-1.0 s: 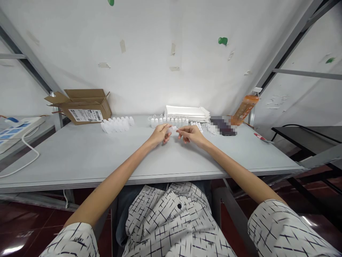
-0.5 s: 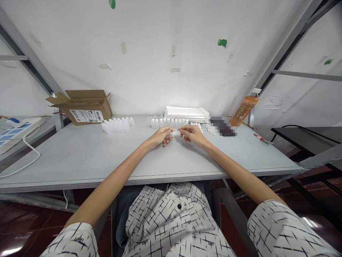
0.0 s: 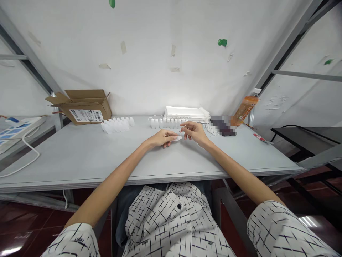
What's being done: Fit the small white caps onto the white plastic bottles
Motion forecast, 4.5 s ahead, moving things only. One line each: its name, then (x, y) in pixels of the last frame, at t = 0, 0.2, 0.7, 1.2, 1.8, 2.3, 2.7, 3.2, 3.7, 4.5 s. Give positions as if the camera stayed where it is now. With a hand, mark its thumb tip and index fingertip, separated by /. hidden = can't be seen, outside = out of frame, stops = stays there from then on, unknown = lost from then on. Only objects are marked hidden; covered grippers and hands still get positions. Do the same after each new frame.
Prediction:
small white cap: hidden hidden hidden hidden hidden (196, 134) (190, 136) (184, 136) (178, 137) (177, 136)
left hand: (178, 137)/(180, 137) (178, 137)/(180, 136) (176, 137)/(181, 136) (177, 135)/(177, 135) (174, 128)/(174, 133) (173, 129)/(174, 133) stops
right hand: (181, 128)/(180, 127) (181, 129)/(180, 128) (180, 131)/(179, 127) (204, 114)/(202, 117) (201, 129)/(201, 130) (198, 134)/(199, 135) (191, 138)/(191, 138) (184, 138)/(184, 137) (178, 140)/(179, 137) (177, 136)/(177, 136)

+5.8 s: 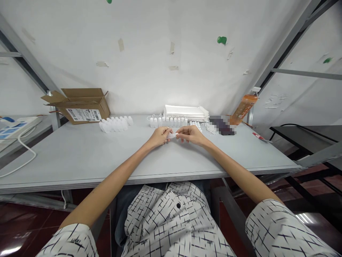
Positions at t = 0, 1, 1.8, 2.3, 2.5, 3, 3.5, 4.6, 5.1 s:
right hand: (176, 136)/(176, 136) (175, 134)/(178, 142) (176, 132)/(180, 142) (175, 136)/(177, 136) (175, 133)/(180, 140) stops

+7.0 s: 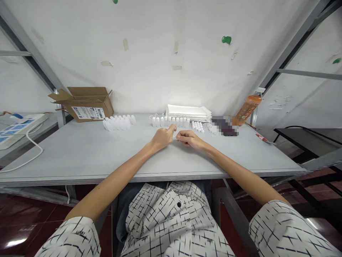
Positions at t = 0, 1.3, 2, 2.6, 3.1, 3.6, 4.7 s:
small white plastic bottle: (174, 136) (174, 143) (174, 143) (174, 130) stops
small white cap: (177, 137) hidden hidden (177, 130) stops
left hand: (171, 131)/(175, 132) (175, 135)/(174, 140) (175, 134)/(175, 139) (175, 122)/(173, 134) (178, 127)/(175, 131) (178, 127)/(175, 131) (178, 130)/(174, 132)
right hand: (176, 137)/(180, 141) (177, 133)/(178, 135) (177, 133)/(178, 135) (182, 126)/(184, 129) (181, 129)/(182, 131) stops

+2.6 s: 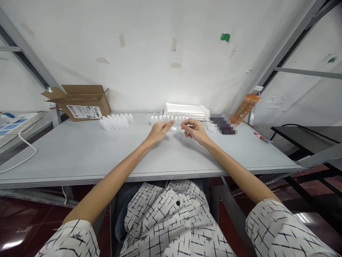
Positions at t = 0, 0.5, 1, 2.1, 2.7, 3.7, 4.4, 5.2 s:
small white plastic bottle: (173, 128) (171, 127) (171, 127) (171, 129) (171, 129) (174, 130) (178, 131) (190, 123)
small white cap: (176, 128) (176, 128) (176, 128) (176, 129) (176, 129) (178, 128) (182, 128) (191, 119)
left hand: (174, 120)/(171, 133) (177, 126)/(174, 130) (176, 126)/(173, 130) (177, 128)/(173, 131) (178, 129)/(172, 131) (176, 132)/(175, 135) (179, 134)/(178, 132) (178, 134)/(175, 133)
right hand: (181, 125)/(182, 128) (180, 127)/(181, 130) (179, 127)/(181, 130) (178, 129)/(180, 131) (178, 129)/(179, 132) (183, 124)/(181, 126) (184, 125)/(183, 127) (196, 115)/(193, 117)

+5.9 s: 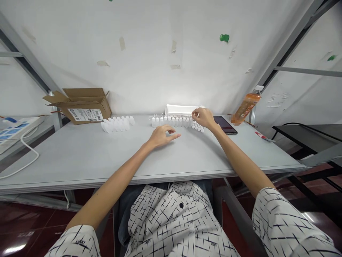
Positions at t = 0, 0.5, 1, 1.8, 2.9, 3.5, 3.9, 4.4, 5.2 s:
small white plastic bottle: hidden hidden hidden (128, 115) (145, 116) (172, 136) (171, 135) stops
thin translucent loop: hidden hidden hidden (213, 114) (206, 115) (177, 132) (174, 132) stops
left hand: (180, 135)/(176, 135) (134, 110)/(137, 111) (126, 116)/(122, 117) (134, 115)/(132, 114) (149, 112)/(152, 115) (175, 133)/(176, 136) (175, 130)/(174, 135) (172, 131)/(174, 132) (171, 133)/(175, 133)
right hand: (195, 115)/(192, 116) (199, 113)/(196, 113) (202, 113)/(198, 114) (215, 111)/(214, 114) (207, 117)/(207, 118) (179, 132)/(178, 134) (178, 132)/(173, 134) (176, 133)/(170, 134) (173, 135)/(169, 135)

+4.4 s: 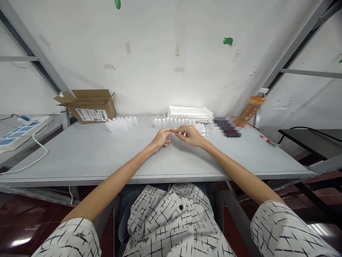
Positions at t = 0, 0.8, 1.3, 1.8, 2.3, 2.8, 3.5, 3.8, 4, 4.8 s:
small white plastic bottle: (170, 136) (171, 137) (172, 135) (171, 136) (171, 134) (172, 133) (173, 133) (176, 133) (178, 133) (175, 130)
left hand: (174, 133)/(176, 133) (173, 134)/(177, 134) (175, 134)/(175, 137) (173, 138)/(173, 139) (176, 133)/(176, 132) (173, 135)/(173, 135) (174, 134)/(176, 134) (181, 138)/(182, 137) (176, 135)/(178, 132) (175, 130)/(175, 133)
right hand: (177, 134)/(172, 135) (174, 136)/(171, 136) (176, 133)/(174, 132) (175, 136)/(174, 134) (176, 133)/(176, 132) (175, 134)/(176, 132) (178, 132)/(178, 130) (179, 129)/(178, 129) (178, 127)/(179, 128) (179, 130)/(177, 129)

